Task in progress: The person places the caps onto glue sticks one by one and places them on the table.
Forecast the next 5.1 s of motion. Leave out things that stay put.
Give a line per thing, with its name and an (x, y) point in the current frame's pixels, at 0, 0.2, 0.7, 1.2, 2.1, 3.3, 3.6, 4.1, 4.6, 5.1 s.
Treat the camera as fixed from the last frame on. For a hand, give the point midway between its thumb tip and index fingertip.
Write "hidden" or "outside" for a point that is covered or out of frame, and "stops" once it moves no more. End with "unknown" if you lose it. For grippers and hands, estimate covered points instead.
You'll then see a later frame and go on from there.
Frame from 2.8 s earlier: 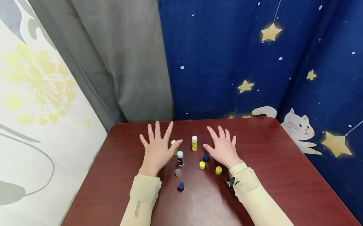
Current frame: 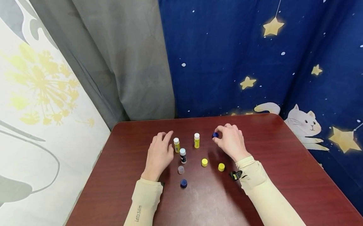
dark blue cap: (215, 135) (216, 130) (221, 126) (223, 129) (221, 131) (222, 130) (224, 130) (224, 128) (222, 127) (215, 126)
dark blue glue stick: (183, 156) (183, 156) (183, 156) (183, 156) (184, 158) (184, 154) (183, 151) (180, 143) (179, 136) (187, 136)
left hand: (169, 139) (171, 141) (175, 147) (180, 153) (184, 158) (184, 156) (183, 152) (181, 144) (180, 138) (187, 138)
right hand: (211, 137) (213, 132) (217, 127) (218, 130) (217, 132) (217, 131) (219, 131) (219, 129) (218, 127) (210, 127)

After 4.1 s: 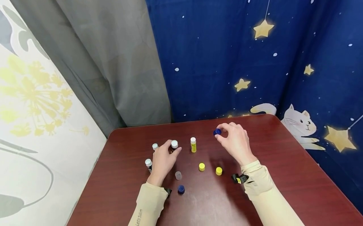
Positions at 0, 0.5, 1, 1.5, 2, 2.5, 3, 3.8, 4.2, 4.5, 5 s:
dark blue cap: (217, 132) (215, 130) (207, 130) (198, 132) (193, 134) (192, 137) (192, 139) stops
dark blue glue stick: (174, 148) (173, 141) (181, 141) (184, 142) (184, 142) (184, 144) stops
left hand: (175, 148) (174, 143) (181, 143) (184, 143) stops
right hand: (213, 133) (212, 131) (204, 130) (194, 133) (190, 135) (188, 137) (189, 140) stops

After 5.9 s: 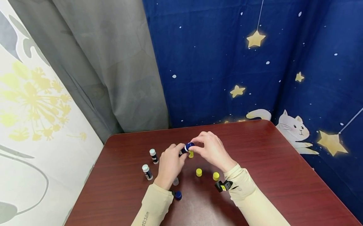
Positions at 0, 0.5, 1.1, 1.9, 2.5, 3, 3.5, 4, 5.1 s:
right hand: (187, 147) (187, 147) (184, 142) (185, 147) (186, 147) (186, 146) (185, 147) (185, 140) (186, 149)

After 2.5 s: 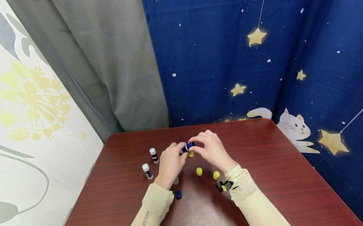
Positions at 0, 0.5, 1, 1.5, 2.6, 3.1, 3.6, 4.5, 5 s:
dark blue cap: (190, 146) (190, 145) (190, 145) (189, 144) (191, 148) (195, 154) (194, 155) (186, 151) (177, 154)
dark blue glue stick: (184, 149) (185, 148) (184, 149) (183, 148) (185, 152) (189, 157) (188, 158) (181, 157) (177, 160)
left hand: (184, 149) (184, 148) (184, 148) (183, 148) (185, 151) (187, 156) (187, 156) (182, 155) (178, 159)
right hand: (186, 147) (186, 146) (185, 146) (185, 140) (187, 149) (189, 154) (189, 155) (188, 150) (191, 149)

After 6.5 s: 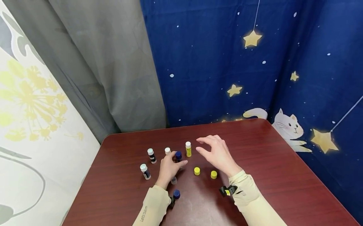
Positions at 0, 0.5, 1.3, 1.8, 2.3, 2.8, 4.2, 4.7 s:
dark blue glue stick: (145, 171) (145, 171) (145, 171) (145, 171) (145, 171) (145, 171) (144, 160) (142, 153)
left hand: (181, 158) (181, 151) (165, 134) (157, 135) (148, 139) (140, 149) (146, 159) (145, 152)
right hand: (193, 145) (194, 145) (193, 141) (194, 138) (195, 136) (191, 138) stops

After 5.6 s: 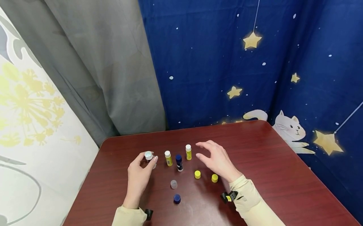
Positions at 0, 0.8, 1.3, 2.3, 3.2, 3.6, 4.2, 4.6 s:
dark blue glue stick: (149, 158) (162, 156) (161, 155) (162, 154) (165, 155) (168, 155) (170, 152) (172, 148)
dark blue cap: (177, 198) (177, 198) (177, 198) (178, 197) (185, 182) (195, 162) (208, 141) (208, 138)
left hand: (152, 157) (164, 155) (164, 155) (165, 153) (167, 155) (170, 153) (172, 151) (174, 147)
right hand: (193, 150) (195, 151) (186, 158) (172, 199) (179, 185) (189, 163) (202, 141) (202, 139)

